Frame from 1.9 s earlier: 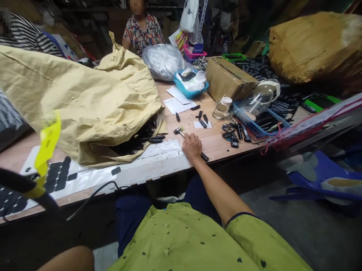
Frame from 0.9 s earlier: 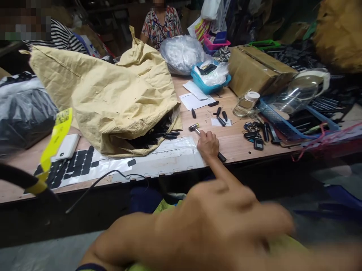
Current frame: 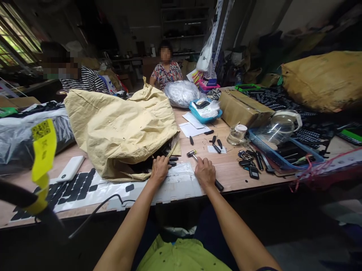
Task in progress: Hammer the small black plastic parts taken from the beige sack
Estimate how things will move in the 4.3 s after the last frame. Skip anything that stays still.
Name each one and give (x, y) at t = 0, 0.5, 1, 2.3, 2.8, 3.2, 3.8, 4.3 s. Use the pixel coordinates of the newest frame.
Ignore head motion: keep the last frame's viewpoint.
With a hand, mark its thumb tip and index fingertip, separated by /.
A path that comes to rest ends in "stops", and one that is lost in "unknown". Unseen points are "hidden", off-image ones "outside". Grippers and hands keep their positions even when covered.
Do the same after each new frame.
small hammer with black handle: (204, 170) (205, 170) (192, 178) (207, 168) stops
small black plastic part: hidden hidden hidden hidden (173, 160) (173, 160) (173, 158) (174, 169)
left hand: (169, 166)/(169, 165) (173, 172)/(173, 170) stops
right hand: (199, 164)/(197, 159) (199, 164)/(197, 158) (191, 176)/(184, 169) (202, 163)/(198, 158) stops

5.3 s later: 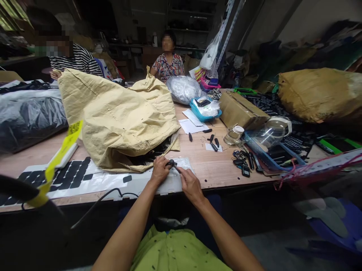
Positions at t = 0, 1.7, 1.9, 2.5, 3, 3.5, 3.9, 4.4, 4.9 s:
small hammer with black handle: (183, 175) (197, 166) (197, 167) (197, 166) (196, 165) (196, 165) (196, 164) (186, 174) (185, 175)
small black plastic part: hidden hidden hidden hidden (148, 157) (170, 165) stops
right hand: (182, 174)/(175, 167) (193, 161)/(190, 156) (193, 161)/(191, 156) (193, 160)/(191, 156) (192, 160)/(190, 156) (191, 160)/(189, 155) (192, 159)/(190, 155) (184, 172)/(178, 165) (183, 175)/(177, 167)

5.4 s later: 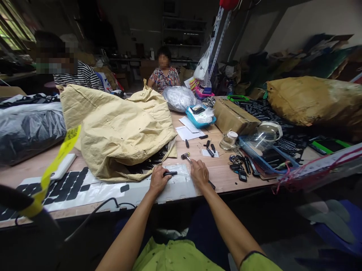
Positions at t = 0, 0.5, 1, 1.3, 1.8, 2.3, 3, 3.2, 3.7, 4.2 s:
small hammer with black handle: (199, 171) (196, 170) (197, 169) (197, 169) (196, 169) (195, 169) (197, 168) (194, 167) (181, 182) (191, 173)
small black plastic part: (170, 173) (185, 211) hidden hidden hidden hidden hidden hidden hidden hidden
small black plastic part: hidden hidden hidden hidden (145, 166) (168, 173) stops
left hand: (168, 175)/(169, 173) (179, 211)/(182, 207) (173, 223)/(175, 215) (172, 195)/(174, 197) (140, 167)/(144, 162) (167, 176)/(171, 165) (167, 174)/(167, 171) stops
right hand: (193, 165)/(189, 160) (192, 164)/(190, 160) (192, 164)/(190, 160) (192, 164)/(191, 160) (191, 164)/(190, 160) (190, 164)/(189, 160) (193, 163)/(190, 159) (191, 166)/(186, 159) (180, 180)/(172, 173) (189, 170)/(183, 164)

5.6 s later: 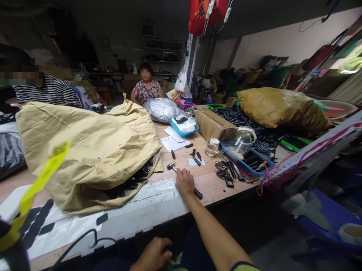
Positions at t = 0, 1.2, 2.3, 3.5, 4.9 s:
small hammer with black handle: (184, 180) (186, 180) (166, 201) (184, 179) (184, 177)
small black plastic part: hidden (156, 188) (159, 189) (178, 240) hidden
right hand: (179, 175)/(176, 170) (180, 175)/(178, 170) (166, 199)/(158, 192) (179, 175)/(177, 171) (178, 174)/(177, 170)

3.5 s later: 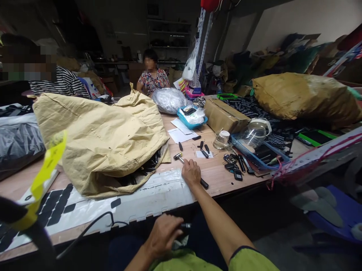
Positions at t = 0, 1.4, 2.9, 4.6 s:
small hammer with black handle: (190, 170) (190, 169) (181, 189) (190, 173)
left hand: (176, 225)/(181, 217) (160, 181)/(160, 179) (162, 183)/(164, 181) (170, 224)/(169, 223)
right hand: (185, 166)/(183, 162) (184, 165)/(183, 161) (181, 187)/(173, 180) (184, 170)/(182, 166)

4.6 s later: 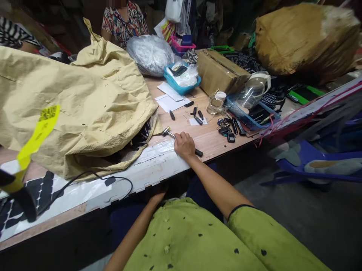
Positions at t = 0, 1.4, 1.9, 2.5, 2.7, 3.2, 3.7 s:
small hammer with black handle: (182, 142) (181, 143) (180, 143) (181, 143) (182, 140) (174, 155) (170, 158)
small black plastic part: hidden (134, 149) (157, 148) stops
left hand: (168, 187)/(166, 185) (133, 157)/(137, 146) (157, 153)/(161, 146) (155, 151)/(156, 149) (156, 152)/(155, 148) (157, 152)/(156, 150) (157, 153)/(157, 151)
right hand: (176, 140)/(174, 137) (175, 140)/(173, 138) (175, 140)/(173, 137) (175, 140)/(173, 136) (178, 138)/(174, 135) (172, 155)/(165, 150) (169, 156)/(162, 151)

